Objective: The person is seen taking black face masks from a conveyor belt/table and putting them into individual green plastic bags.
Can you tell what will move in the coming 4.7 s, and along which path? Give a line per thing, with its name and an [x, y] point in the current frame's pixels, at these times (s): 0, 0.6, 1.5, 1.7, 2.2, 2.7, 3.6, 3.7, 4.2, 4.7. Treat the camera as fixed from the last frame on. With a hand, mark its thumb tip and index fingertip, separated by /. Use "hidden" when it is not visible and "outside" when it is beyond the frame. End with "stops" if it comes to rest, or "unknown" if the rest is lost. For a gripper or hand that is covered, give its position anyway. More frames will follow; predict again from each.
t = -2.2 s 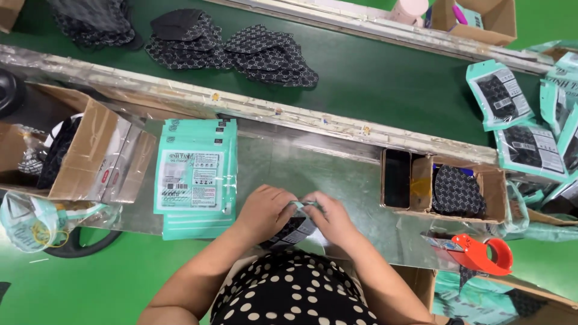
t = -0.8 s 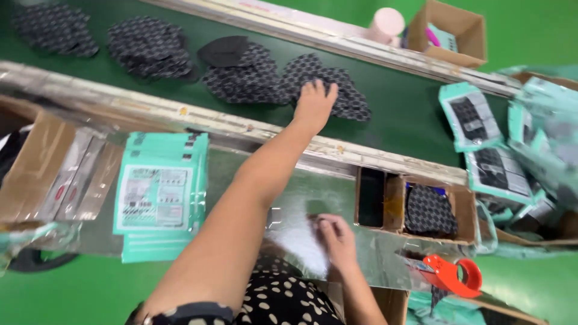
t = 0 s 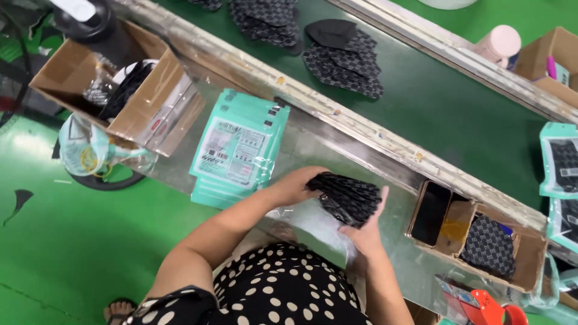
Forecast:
stack of black patterned masks: [348, 199] [346, 191] [341, 200] [344, 201] [370, 178] [346, 204] [320, 233] [325, 234] [333, 228] hidden
green plastic bag: [238, 140] [238, 140] [249, 137] [254, 142] [296, 152] [313, 203] [326, 231] [331, 232] [342, 227] [523, 208]
left hand: [320, 196]/[330, 175] [321, 208]/[330, 168] [263, 125]/[253, 108] [264, 127]/[255, 119] [308, 188]/[320, 183] [327, 185]/[326, 178] [344, 217]/[344, 209] [347, 219]/[348, 212] [355, 216]/[349, 210] [388, 131]/[387, 118]
right hand: [339, 230]/[386, 189] [335, 213]/[340, 199] [342, 213]/[338, 200] [343, 211]/[342, 200] [353, 185]/[359, 173] [329, 218]/[332, 211] [348, 220]/[351, 210] [347, 220]/[346, 213] [357, 224]/[356, 220] [459, 244]/[457, 233]

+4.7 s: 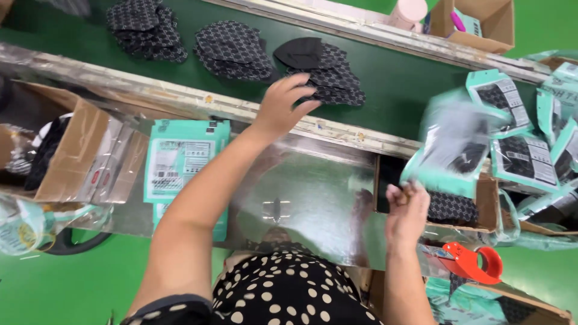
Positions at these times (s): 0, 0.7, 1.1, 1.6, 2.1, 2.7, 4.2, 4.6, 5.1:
green plastic bag: [454, 143] [525, 46] stops
stack of black patterned masks: [327, 79] [350, 65] [357, 62] [285, 191] [313, 185] [329, 178] [300, 199] [307, 192] [312, 180]
single black mask: [300, 52] [308, 155] [313, 144] [312, 132] stops
green plastic bag: [185, 161] [185, 161] [185, 161] [185, 161] [185, 161] [185, 161] [185, 156] [213, 153] [262, 182]
stack of black patterned masks: [233, 51] [233, 51] [233, 51] [233, 51] [233, 51] [268, 46] [267, 52] stops
left hand: [316, 109]/[312, 96] [314, 211]/[319, 176] [312, 185]/[319, 162] [262, 194]/[268, 164] [269, 123]/[274, 109] [220, 20]/[227, 15] [196, 130]/[188, 121] [236, 160]/[234, 157] [278, 187]/[279, 168]
right hand: [415, 192]/[411, 182] [376, 71]/[407, 55] [356, 82]/[386, 48] [301, 214]/[335, 159] [312, 200]/[311, 189] [327, 197]/[328, 191] [312, 209]/[306, 200] [301, 208]/[301, 195] [295, 197]/[296, 186]

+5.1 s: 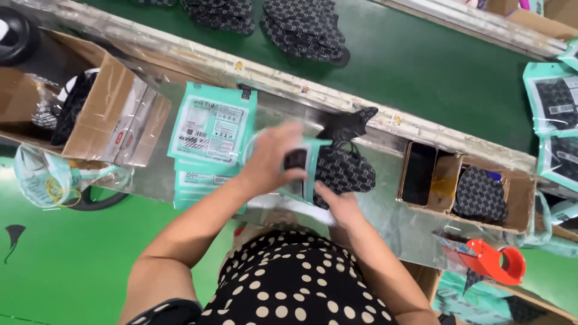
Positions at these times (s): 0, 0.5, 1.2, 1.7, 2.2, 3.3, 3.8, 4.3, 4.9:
stack of black patterned masks: [336, 170] [299, 212] [294, 206] [307, 184] hidden hidden hidden hidden hidden
green plastic bag: [289, 167] [293, 206] [299, 203] [313, 186] [543, 87] stops
stack of black patterned masks: [303, 29] [303, 29] [303, 29] [303, 29] [306, 21] [260, 7] [306, 126] [320, 138] [309, 147]
left hand: [302, 173]/[306, 154] [318, 176]/[317, 175] [316, 187]/[314, 183] [313, 160]/[312, 152] [302, 54]/[306, 26] [227, 10]/outside [283, 106]/[294, 104] [290, 136]/[296, 110] [293, 158]/[292, 146]
right hand: [316, 186]/[317, 175] [305, 201]/[305, 188] [320, 187]/[318, 182] [343, 183]/[343, 181] [368, 182]/[363, 182] [348, 193]/[349, 188] [347, 151]/[364, 125] [331, 152]/[341, 131] [309, 191]/[333, 147]

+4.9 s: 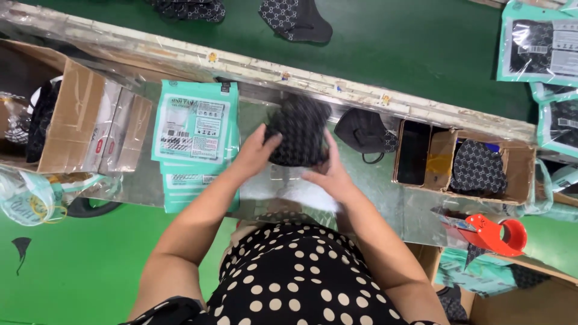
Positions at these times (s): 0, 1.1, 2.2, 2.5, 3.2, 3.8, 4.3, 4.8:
stack of black patterned masks: [298, 132] [314, 154] [306, 175] [317, 152] [308, 175] [309, 164] [324, 141] [308, 169]
green plastic bag: [194, 123] [194, 123] [194, 123] [194, 123] [194, 123] [198, 118] [257, 141] [276, 176]
left hand: [284, 144]/[281, 132] [284, 158]/[291, 134] [287, 144]/[304, 134] [288, 183]/[295, 128] [276, 162]/[285, 143] [210, 104]/[203, 101] [274, 170]/[285, 163] [294, 152]/[291, 150]
right hand: [302, 177]/[323, 129] [306, 175]/[311, 153] [311, 170]/[315, 157] [317, 170]/[359, 138] [308, 184]/[311, 156] [314, 178]/[313, 164] [314, 159]/[318, 146] [302, 189]/[299, 176]

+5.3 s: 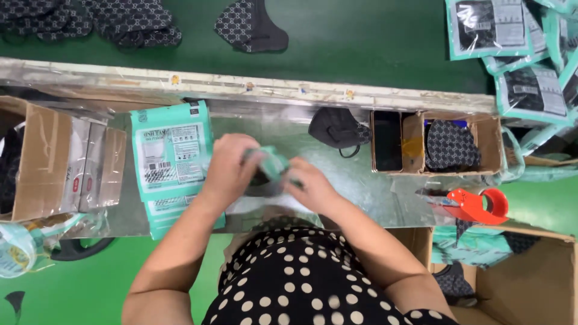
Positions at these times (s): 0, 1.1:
single black mask: [338, 127] [373, 138]
green plastic bag: [266, 172] [559, 92]
single half-patterned black mask: [251, 26] [296, 29]
left hand: [255, 149]/[252, 146] [278, 49]/[279, 30]
right hand: [283, 186]/[280, 175] [337, 155]/[356, 134]

